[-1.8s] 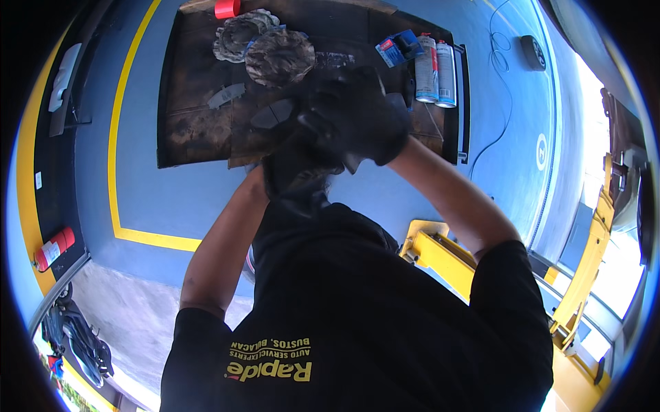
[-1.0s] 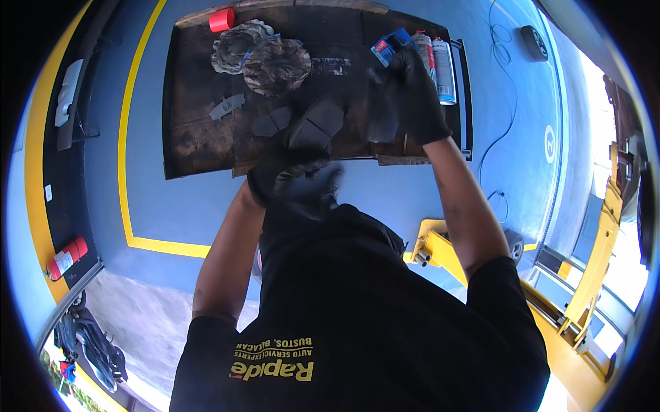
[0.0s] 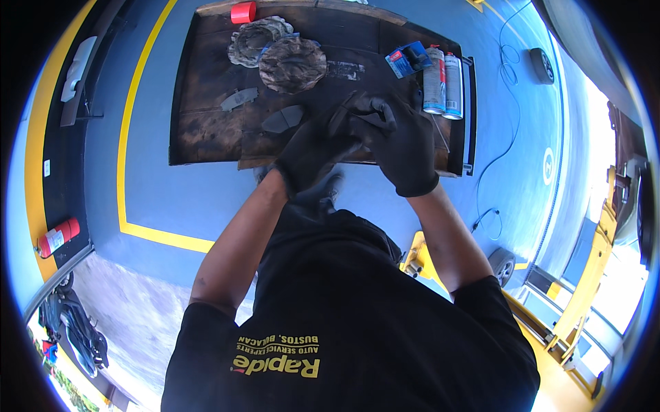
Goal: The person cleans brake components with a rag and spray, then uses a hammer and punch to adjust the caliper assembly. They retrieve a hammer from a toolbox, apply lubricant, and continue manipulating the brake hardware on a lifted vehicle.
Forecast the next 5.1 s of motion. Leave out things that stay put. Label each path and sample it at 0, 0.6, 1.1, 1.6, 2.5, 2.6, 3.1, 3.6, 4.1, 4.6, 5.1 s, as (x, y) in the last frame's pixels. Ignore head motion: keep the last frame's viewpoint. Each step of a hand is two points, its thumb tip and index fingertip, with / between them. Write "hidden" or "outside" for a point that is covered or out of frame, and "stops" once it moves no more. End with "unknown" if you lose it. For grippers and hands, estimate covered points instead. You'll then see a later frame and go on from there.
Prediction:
dark brake pad: (338, 115) (342, 102) (345, 101) (344, 98) (391, 115) (383, 111) (373, 109) (367, 108) (369, 137) (284, 120) (285, 112)
dark sandpaper piece: (363, 109) (366, 116) (371, 86) (382, 96) (404, 168) (389, 161) (381, 131) (370, 128) (376, 124) (358, 123) (306, 116)
left hand: (357, 144)/(362, 111) (352, 124)/(355, 110) (338, 128)/(337, 100) (326, 141)/(329, 115) (345, 120)/(363, 122) (357, 130)/(365, 113) (347, 127)/(350, 112) (334, 118)/(336, 113) (324, 124)/(333, 108) (267, 126)/(272, 118) (290, 132)/(298, 113)
right hand: (361, 124)/(370, 100) (363, 127)/(366, 112) (362, 80)/(371, 71) (373, 84)/(376, 78) (376, 133)/(379, 118) (363, 120)/(368, 100) (374, 105)/(378, 102) (349, 117)/(353, 109) (372, 105)/(376, 103) (339, 117)/(338, 105) (312, 103)/(319, 97)

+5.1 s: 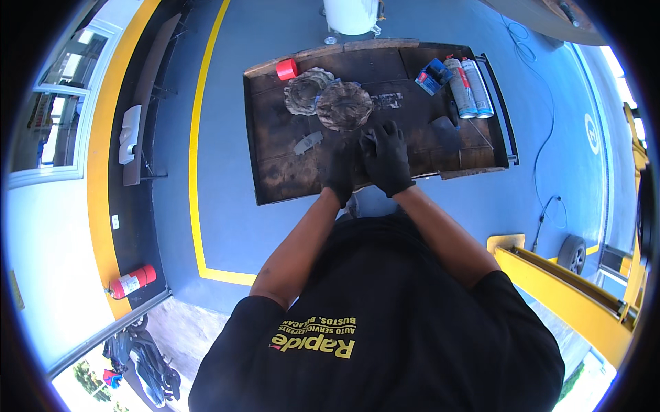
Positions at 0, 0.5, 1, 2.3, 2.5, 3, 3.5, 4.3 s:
dark brake pad: (349, 147) (336, 162) (358, 157) (391, 174) stops
dark brake pad: (349, 152) (349, 152) (349, 152) (312, 166) (268, 161) (256, 172) (289, 172) (281, 177)
grey metal brake pad shim: (307, 142) (307, 142) (307, 142) (307, 142) (308, 143) (294, 138) (289, 156) (289, 165)
dark sandpaper piece: (368, 146) (419, 151) (423, 145) stops
left hand: (357, 163)/(360, 145) (334, 154)/(338, 146) (318, 128)/(329, 136) (310, 157)/(322, 153) (255, 167)/(288, 159) (247, 178)/(273, 165) (269, 172)/(307, 161) (286, 187)/(308, 180)
right hand: (370, 135)/(374, 129) (428, 133)/(433, 130) (362, 149)/(354, 133) (369, 148)/(375, 133) (318, 141)/(315, 127) (322, 133)/(315, 125) (302, 144)/(288, 125) (299, 151)/(299, 140)

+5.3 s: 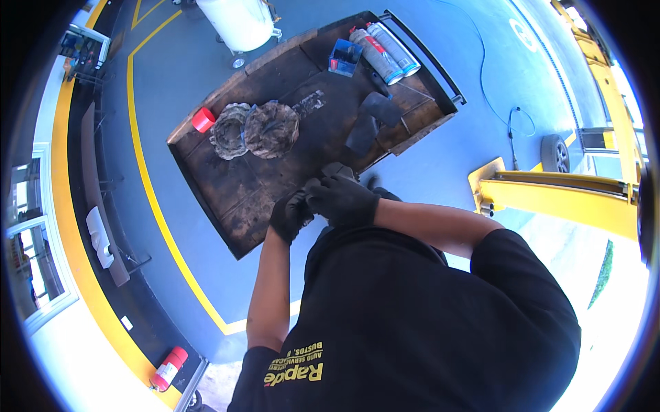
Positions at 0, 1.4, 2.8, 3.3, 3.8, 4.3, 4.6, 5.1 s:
dark brake pad: (312, 188) (315, 192) (239, 205) (229, 189) (226, 218) (223, 220) (218, 224) (218, 224)
white Würth spray can with red nozzle: (394, 49) (459, 59) (289, 234) (298, 207) (286, 220) (351, 210) (409, 220) (404, 207)
left hand: (306, 194)/(314, 193) (306, 216)/(315, 216) (232, 198)/(239, 193) (227, 208)/(225, 203) (225, 230)/(221, 224) (207, 226)/(212, 227) (253, 201)/(245, 195) (355, 178)/(366, 174)
right hand: (319, 209)/(317, 205) (454, 54)/(460, 31) (277, 236)/(260, 203) (281, 204)/(267, 168) (271, 218)/(251, 187) (333, 198)/(329, 158) (388, 208)/(387, 173) (389, 202)/(386, 163)

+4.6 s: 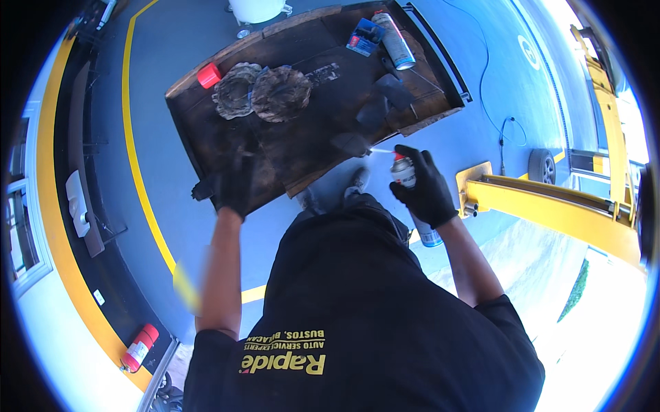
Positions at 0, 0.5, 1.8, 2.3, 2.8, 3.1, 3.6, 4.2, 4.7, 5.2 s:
dark brake pad: (351, 143) (353, 143) (229, 208) (227, 210) stops
white Würth spray can with red nozzle: (417, 198) (413, 185) (327, 67) (326, 72) stops
left hand: (251, 165)/(242, 158) (361, 153)/(371, 151) (228, 224)/(235, 230) outside unknown
right hand: (397, 184)/(401, 148) (399, 177)/(401, 138) (320, 75)/(336, 40) (380, 73)/(381, 50) unknown

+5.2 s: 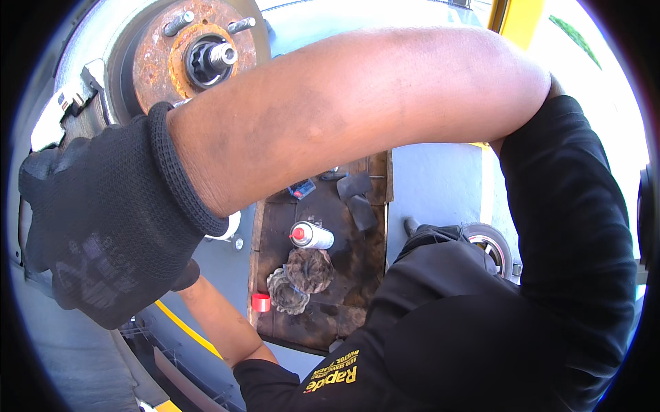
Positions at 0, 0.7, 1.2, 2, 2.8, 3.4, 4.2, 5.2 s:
silver brake caliper: (57, 129) (98, 224) (96, 219) (102, 214) (101, 191) (101, 191) hidden hidden
left hand: (138, 214)/(123, 196) (163, 220)/(141, 197) (176, 193)/(146, 183) (200, 165)/(146, 165) (165, 200)/(141, 195) (182, 227)/(156, 210) outside outside
right hand: (144, 262)/(120, 256) (121, 249)/(78, 257) (132, 229)/(87, 263) (102, 235)/(78, 268) (205, 306)/(180, 312) (290, 243)/(282, 240) (280, 332)/(267, 322) (141, 343)/(142, 341)

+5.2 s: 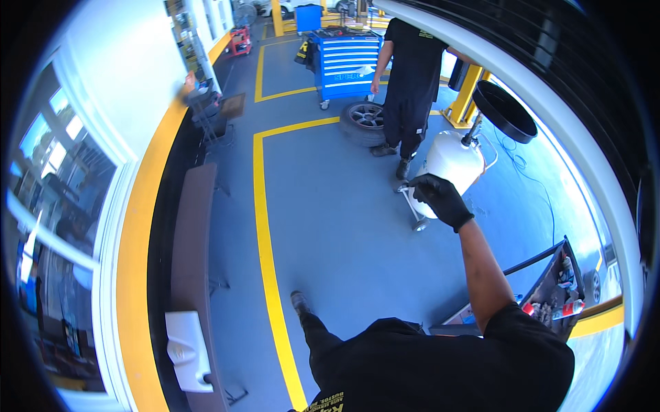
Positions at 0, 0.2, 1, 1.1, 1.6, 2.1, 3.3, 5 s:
blue toolbox drawer with silver handle: (349, 66) (349, 66) (349, 66) (349, 66) (349, 66) (348, 68) (349, 69) (358, 77)
left hand: (293, 397)/(298, 398) (254, 328)/(259, 331) (252, 160)/(252, 163) (258, 142)/(258, 144) (322, 61)/(324, 63) (329, 65)/(330, 66) (325, 66)/(329, 70) (333, 72)/(330, 75)
right hand: (418, 191)/(413, 189) (382, 175)/(378, 176) (363, 83)/(363, 83) (363, 84)/(363, 85) (361, 67)/(362, 69) (352, 61)/(352, 63) (351, 60)/(351, 61) (353, 75)/(355, 75)

